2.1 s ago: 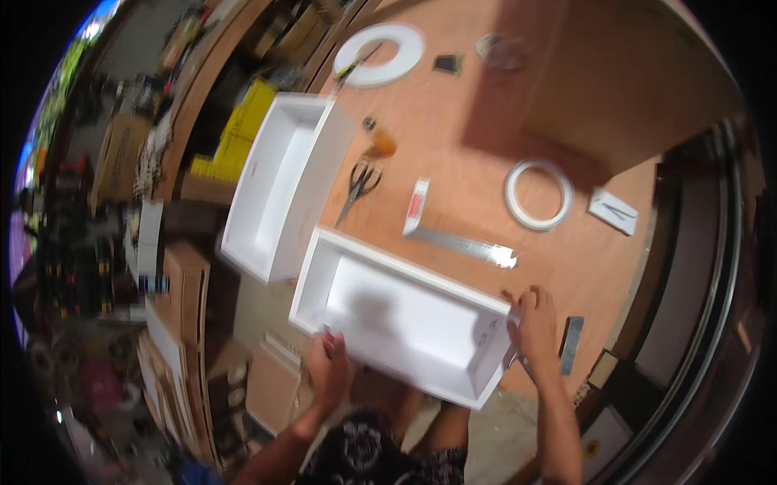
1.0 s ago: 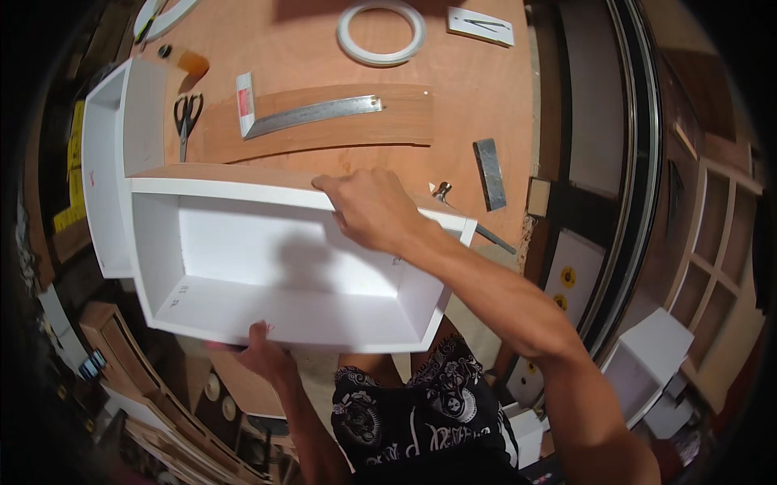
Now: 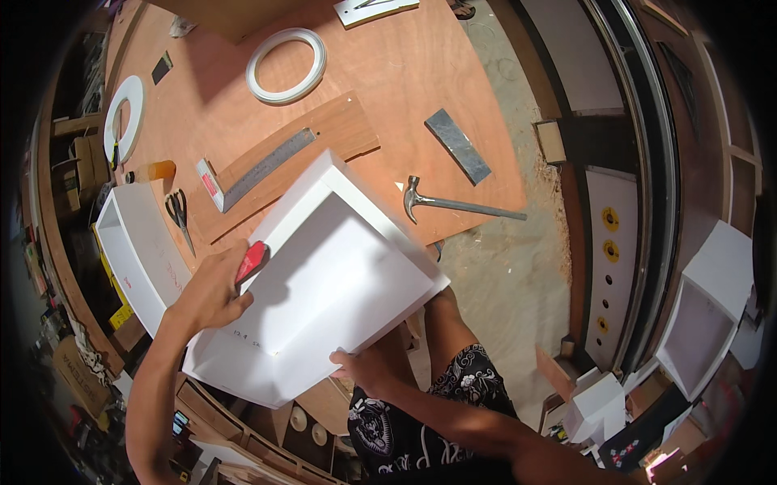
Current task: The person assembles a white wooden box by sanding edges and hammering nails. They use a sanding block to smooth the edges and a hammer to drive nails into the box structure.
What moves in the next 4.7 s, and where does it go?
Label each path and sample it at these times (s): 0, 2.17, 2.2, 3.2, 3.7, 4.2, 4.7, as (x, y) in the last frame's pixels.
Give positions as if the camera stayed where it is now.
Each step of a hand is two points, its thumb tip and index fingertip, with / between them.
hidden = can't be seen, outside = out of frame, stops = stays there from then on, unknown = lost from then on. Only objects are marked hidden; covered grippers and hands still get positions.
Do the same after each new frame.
white wooden box marked UP: (313, 289) (324, 249) (326, 251) (326, 256) (324, 261) (316, 275) (312, 273)
red and steel flat blade: (249, 264) (409, 241) (408, 242) (421, 250) (354, 260) (346, 276) (357, 290)
left hand: (246, 297)/(243, 262) (427, 263)/(414, 263) (426, 260)/(415, 262) (432, 274)/(414, 265) (381, 268)/(386, 260) (367, 277)/(365, 267) (371, 284)/(370, 279)
right hand: (330, 356)/(331, 347) (435, 273)/(439, 260) (433, 273)/(438, 261) (441, 268)/(442, 261) (436, 254)/(448, 241) (440, 261)/(454, 254) (400, 174)/(421, 165)

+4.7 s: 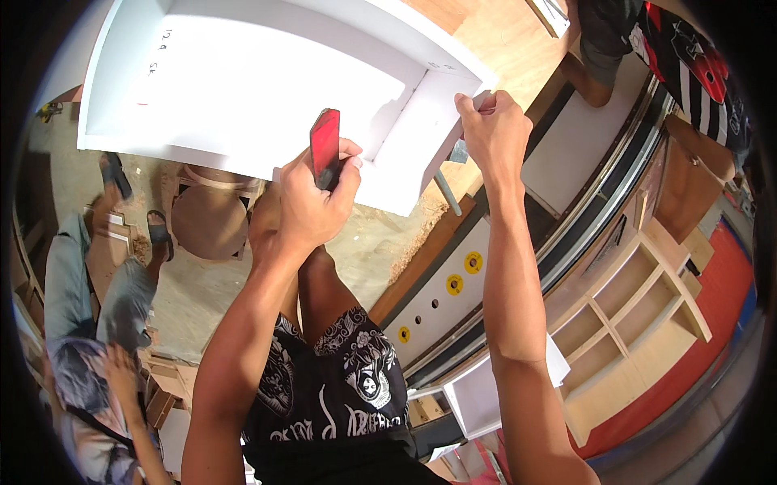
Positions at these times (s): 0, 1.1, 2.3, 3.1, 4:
white wooden box marked UP: (279, 91) (270, 184) (233, 177) (223, 177) (229, 197)
red and steel flat blade: (325, 152) (271, 254) (265, 251) (354, 150) (286, 207)
left hand: (352, 159)/(352, 152) (296, 246)/(302, 245) (282, 248)/(276, 249) (299, 244)/(289, 229) (279, 257)/(272, 255)
right hand: (462, 102)/(479, 115) (323, 237)/(302, 234) (342, 209)/(350, 194) (360, 185)/(360, 156) (303, 206)/(259, 208)

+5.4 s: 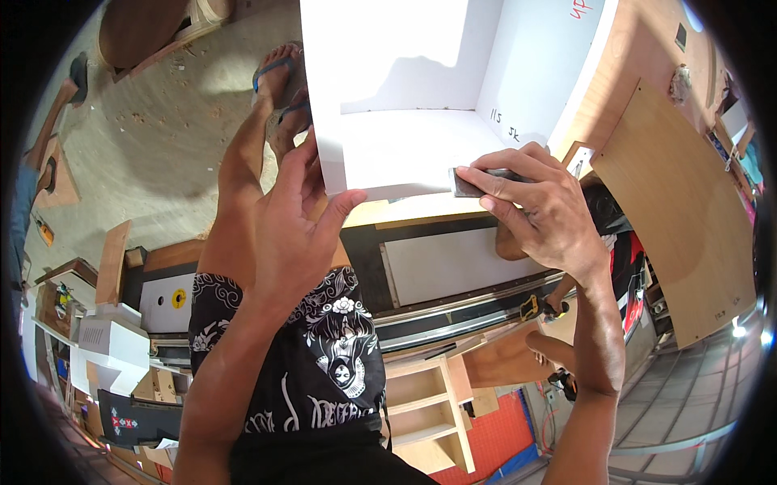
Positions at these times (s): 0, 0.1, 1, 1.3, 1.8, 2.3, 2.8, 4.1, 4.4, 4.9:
red and steel flat blade: (492, 182) (492, 182) (497, 179) (491, 180) (483, 178) (461, 181) (435, 181) (434, 181) (398, 193) (447, 185)
left hand: (358, 190)/(324, 143) (358, 188)/(325, 142) (358, 192)/(322, 143) (357, 191)/(322, 142) (354, 193)/(320, 144) (351, 193)/(319, 145) (352, 197)/(316, 143) (335, 208)/(304, 149) (338, 210)/(305, 144) (370, 195)/(313, 143)
right hand: (489, 201)/(467, 173) (491, 201)/(466, 174) (497, 197)/(473, 169) (489, 199)/(462, 169) (485, 198)/(455, 169) (462, 203)/(429, 175) (435, 202)/(405, 178) (435, 202)/(400, 179) (398, 218)/(360, 197) (440, 208)/(413, 174)

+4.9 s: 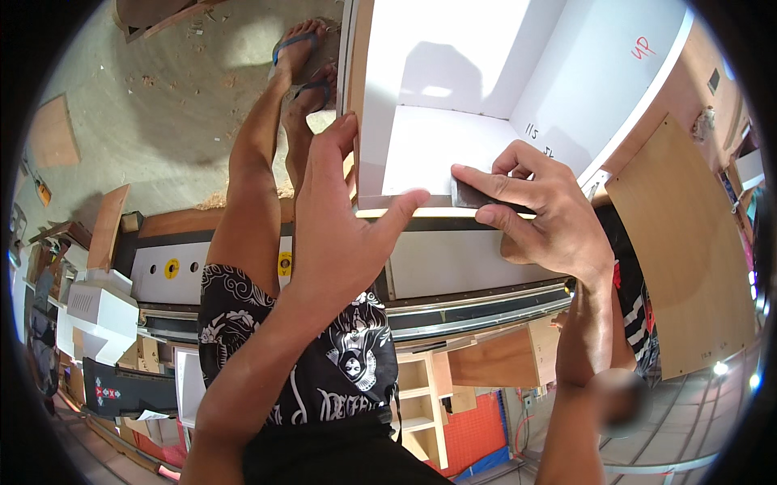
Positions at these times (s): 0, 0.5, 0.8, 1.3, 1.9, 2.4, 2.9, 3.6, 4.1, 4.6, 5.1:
white wooden box marked UP: (498, 90) (495, 93) (494, 94) (493, 94) (493, 94) (493, 93) (493, 93) (488, 108) (486, 106) (491, 99) (492, 97)
red and steel flat blade: (492, 194) (485, 197) (485, 197) (473, 195) (468, 193) (460, 190) (452, 188) (440, 185) (440, 186) (430, 186) (426, 183)
left hand: (414, 192)/(358, 128) (419, 181)/(347, 133) (394, 197)/(351, 133) (382, 213)/(348, 135) unknown
right hand: (481, 215)/(460, 178) (481, 215)/(453, 177) (470, 214)/(451, 182) (457, 216)/(438, 183) (450, 215)/(435, 179) (441, 212)/(426, 181) (432, 212)/(415, 178) (443, 204)/(415, 171) (430, 200)/(417, 177) (416, 205)/(403, 176) (413, 203)/(400, 173)

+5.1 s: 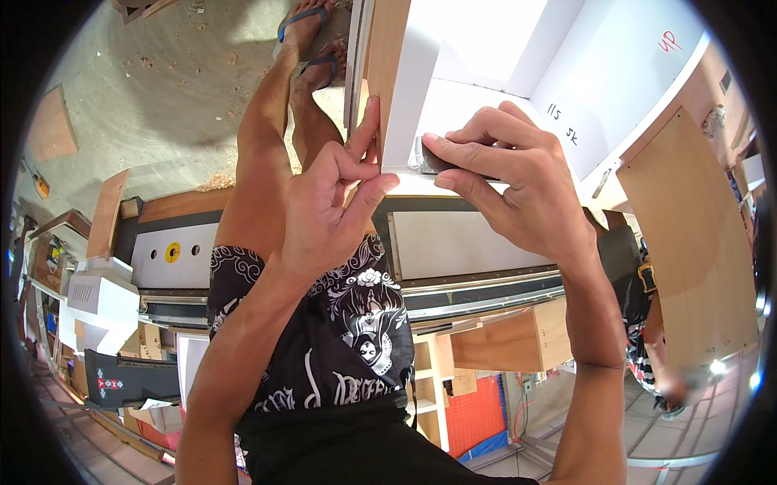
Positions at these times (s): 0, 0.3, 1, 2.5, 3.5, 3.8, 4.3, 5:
white wooden box marked UP: (528, 75) (526, 75) (530, 96) (548, 97) (523, 133) (524, 139) (521, 132) (544, 86)
red and steel flat blade: (459, 158) (454, 158) (571, 158) (517, 241) (480, 161) (475, 162) (477, 144) (528, 225)
left hand: (392, 181)/(372, 179) (392, 180)/(371, 178) (402, 162)/(419, 157) (461, 145)/(460, 144) (425, 178)/(418, 158) (425, 175)/(419, 157) (427, 173)/(423, 155) (482, 94)/(478, 89)
right hand: (444, 178)/(431, 146) (439, 177)/(426, 146) (578, 157)/(566, 111) (518, 262)/(530, 235) (508, 149)/(519, 142) (499, 146)/(520, 139) (494, 122)/(513, 116) (529, 246)/(520, 230)

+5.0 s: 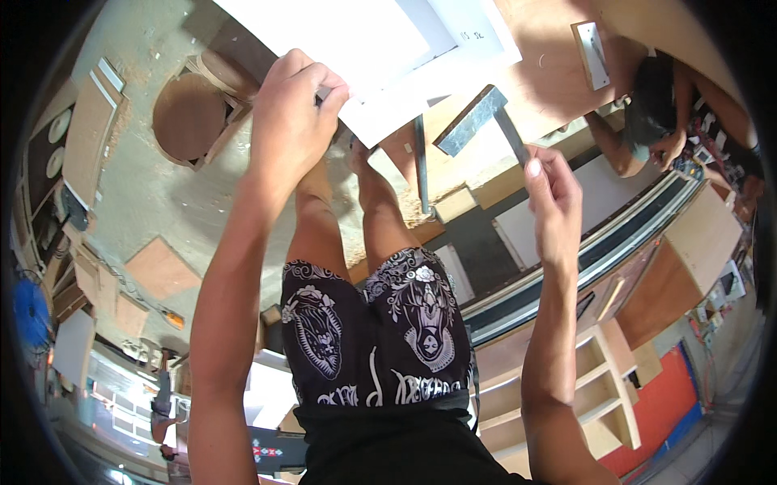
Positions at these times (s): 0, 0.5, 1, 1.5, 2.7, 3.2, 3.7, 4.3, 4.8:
white wooden box marked UP: (376, 48) (376, 48) (376, 48) (376, 48) outside (443, 36) (462, 44) (462, 34) (467, 15)
red and steel flat blade: (516, 143) (425, 240) (327, 162) (414, 124) outside (446, 57) (474, 79) (487, 91) (499, 111)
round-topped wooden stool: (198, 112) (198, 112) (198, 112) (198, 112) (211, 119) (207, 139) (248, 150) (277, 161) (289, 164)
left hand: (343, 91)/(336, 92) (390, 240)/(430, 180) (333, 176)/(352, 155) (428, 152)/(417, 138) outside (449, 58)/(443, 58) (465, 75)/(464, 64) (471, 90)/(471, 76) (483, 114)/(484, 85)
right hand: (525, 161)/(521, 154) (422, 254)/(430, 214) (418, 142)/(416, 157) (428, 168)/(421, 169) (247, 112)/(262, 118) (255, 117)/(262, 114) (277, 156)/(289, 148) (312, 175)/(321, 166) (304, 143)/(323, 129)

